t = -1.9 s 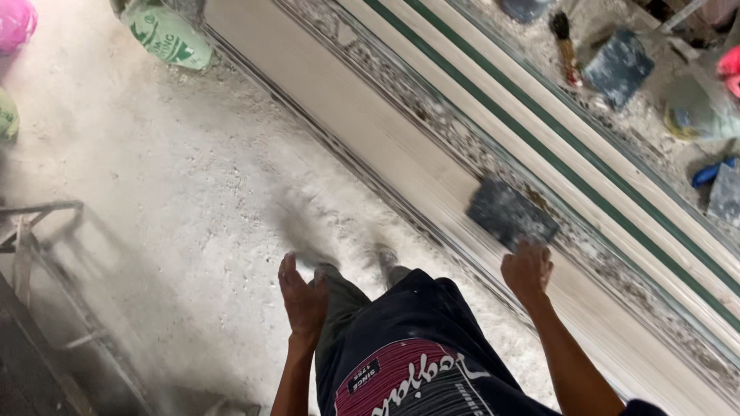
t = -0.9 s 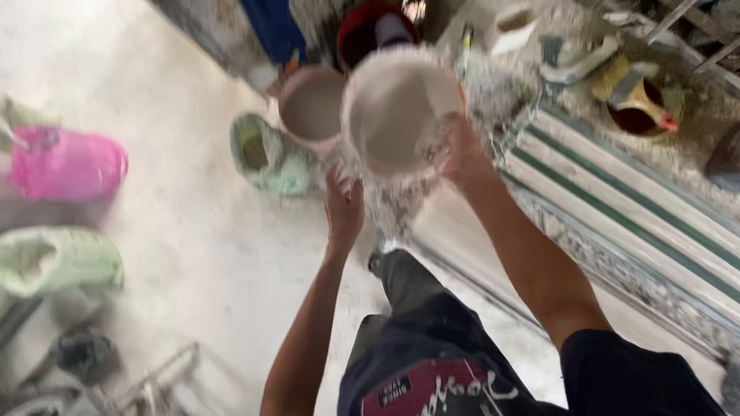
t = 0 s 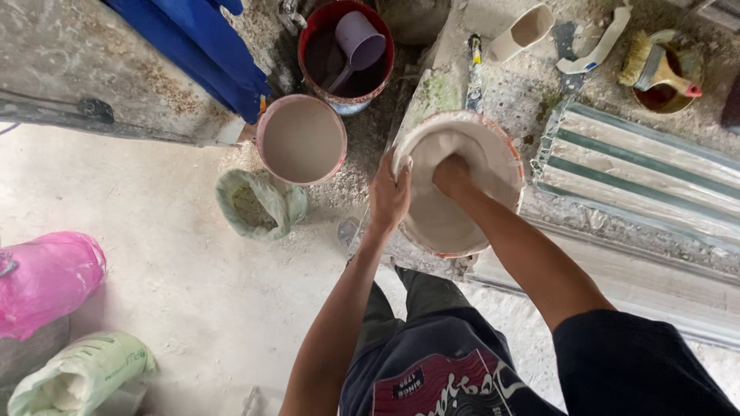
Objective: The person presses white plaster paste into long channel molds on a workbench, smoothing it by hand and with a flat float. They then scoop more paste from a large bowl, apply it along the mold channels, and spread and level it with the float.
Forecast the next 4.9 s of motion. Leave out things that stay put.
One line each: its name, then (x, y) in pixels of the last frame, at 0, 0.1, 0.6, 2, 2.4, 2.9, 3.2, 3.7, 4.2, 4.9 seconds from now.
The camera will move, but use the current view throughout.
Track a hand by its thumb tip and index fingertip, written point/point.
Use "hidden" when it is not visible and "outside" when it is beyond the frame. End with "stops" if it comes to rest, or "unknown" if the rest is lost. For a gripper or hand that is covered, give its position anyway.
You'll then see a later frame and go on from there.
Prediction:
orange plaster-coated bucket: (458, 184) (458, 184) (459, 189) (457, 186) (458, 185) (459, 189) (459, 189) (456, 192) (435, 188) (506, 105)
left hand: (405, 163)/(394, 145) (407, 163)/(395, 145) (408, 168)/(396, 148) (390, 160)/(396, 141) (402, 155)/(395, 134) (396, 163)/(401, 146) (388, 161)/(398, 148) (398, 166)/(389, 156) (391, 174)/(378, 181) (488, 113)/(485, 120)
right hand: (434, 176)/(433, 171) (406, 189)/(399, 179) (407, 194)/(407, 183) (441, 160)/(443, 158) (429, 179)/(431, 177) (409, 193)/(413, 193) (403, 166)/(409, 167) (418, 182)/(424, 187) (486, 197)/(493, 202) (534, 92)/(535, 92)

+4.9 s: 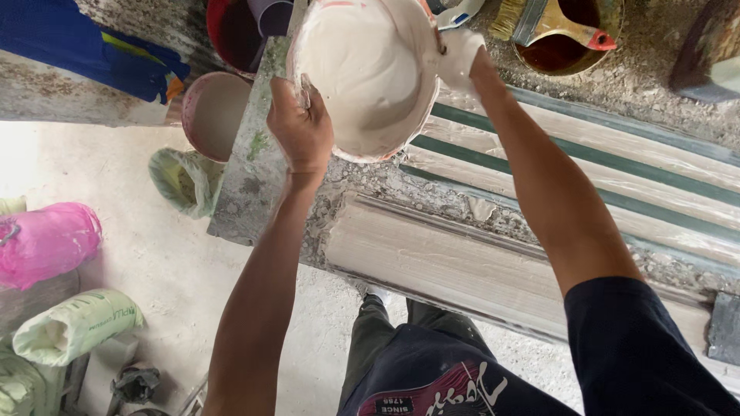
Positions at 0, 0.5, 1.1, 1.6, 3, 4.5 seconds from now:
orange plaster-coated bucket: (363, 72) (350, 65) (472, 109) (669, 160) outside outside
left hand: (308, 82)/(299, 91) (326, 87)/(311, 87) (461, 121)/(451, 126) (677, 192)/(678, 199) outside outside
right hand: (421, 55)/(432, 55) (400, 38)/(412, 40) (512, 68)/(527, 68) (719, 112)/(719, 110) outside outside

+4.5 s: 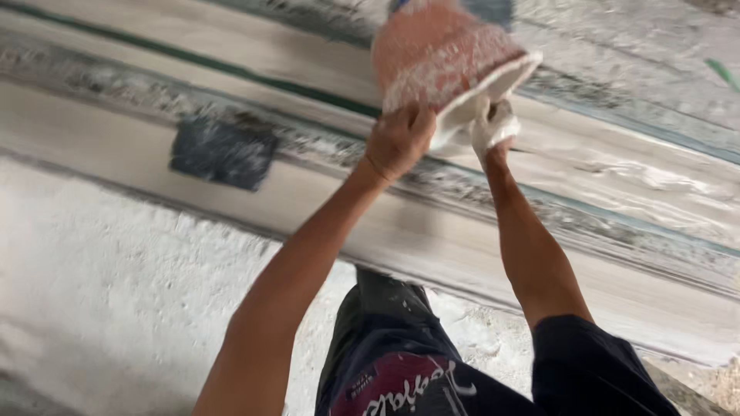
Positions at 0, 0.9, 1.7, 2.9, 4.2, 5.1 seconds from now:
orange plaster-coated bucket: (449, 72) outside outside outside outside outside
left hand: (427, 121)/(425, 120) outside outside outside outside outside
right hand: (482, 92)/(485, 105) outside outside outside outside/(63, 4) outside

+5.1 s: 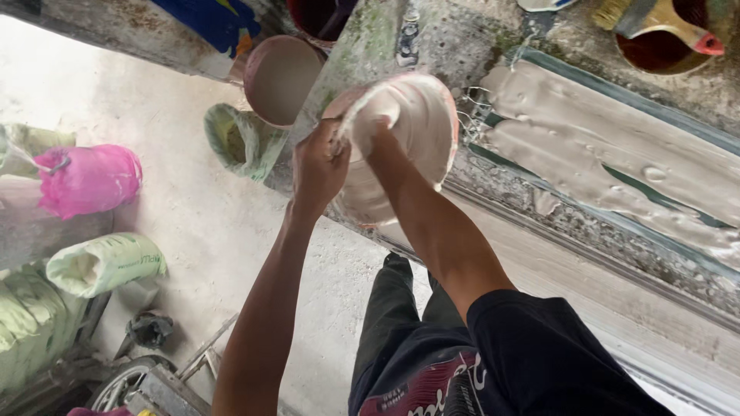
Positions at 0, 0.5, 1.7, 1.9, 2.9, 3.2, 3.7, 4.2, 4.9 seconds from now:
orange plaster-coated bucket: (391, 148) (393, 149) (397, 122) (393, 124) (397, 142) (384, 117) (377, 140) (393, 144) (400, 150)
left hand: (346, 142)/(341, 122) (359, 130)/(356, 114) (348, 91)/(346, 81) (338, 96)/(336, 88) (353, 136)/(345, 118) (331, 108)/(322, 101) (317, 137)/(316, 137) (334, 146)/(332, 133) (351, 135)/(346, 123)
right hand: (344, 98)/(344, 102) (359, 127)/(359, 133) (485, 119)/(491, 133) (518, 97)/(514, 108) (407, 159)/(403, 153) (452, 195)/(440, 186) (608, 45)/(569, 33) (334, 124)/(326, 116) (359, 173)/(348, 167)

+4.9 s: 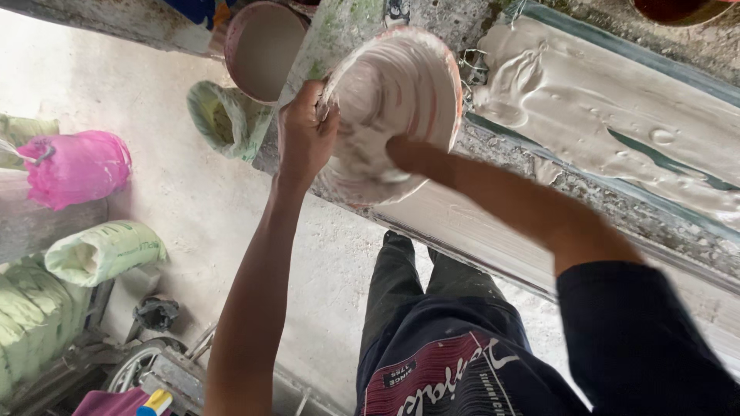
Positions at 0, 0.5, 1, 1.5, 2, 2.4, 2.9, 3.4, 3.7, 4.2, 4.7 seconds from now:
dark rectangular plaster float: outside outside outside outside outside outside outside outside outside (522, 162) (460, 161)
orange plaster-coated bucket: (387, 116) (402, 124) (375, 99) (301, 126) (292, 139) stops
left hand: (334, 102)/(329, 88) (384, 116)/(380, 96) (309, 97)/(298, 85) (254, 179)/(252, 172) (310, 244)/(306, 240) (304, 249)/(279, 234) (431, 276)/(412, 241) (504, 304)/(496, 275) (650, 344)/(703, 315) (510, 220)/(502, 184) (463, 212)/(446, 177)
right hand: (346, 144)/(335, 138) (390, 88)/(375, 93) (418, 96)/(400, 100) outside/(624, 19) (634, 131)/(627, 133) (735, 323)/(727, 332) outside outside outside (569, 100)/(564, 79) (496, 104)/(488, 51)

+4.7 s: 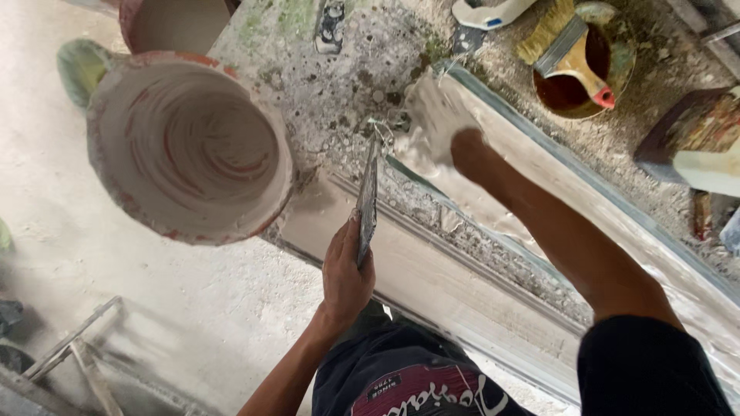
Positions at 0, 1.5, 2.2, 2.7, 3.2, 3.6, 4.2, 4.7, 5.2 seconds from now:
dark rectangular plaster float: (368, 199) (464, 118) (466, 113) (515, 154) (590, 196) (653, 243) outside outside outside
left hand: (365, 247)/(353, 213) (466, 157)/(451, 118) (492, 134)/(455, 103) (545, 177)/(505, 141) (630, 234)/(588, 197) (699, 285)/(648, 243) outside outside outside
right hand: (410, 145)/(408, 94) (445, 125)/(439, 107) (466, 87)/(441, 82) (507, 136)/(495, 124) (550, 202)/(550, 181) (613, 246)/(614, 223) (707, 305)/(700, 290) outside outside

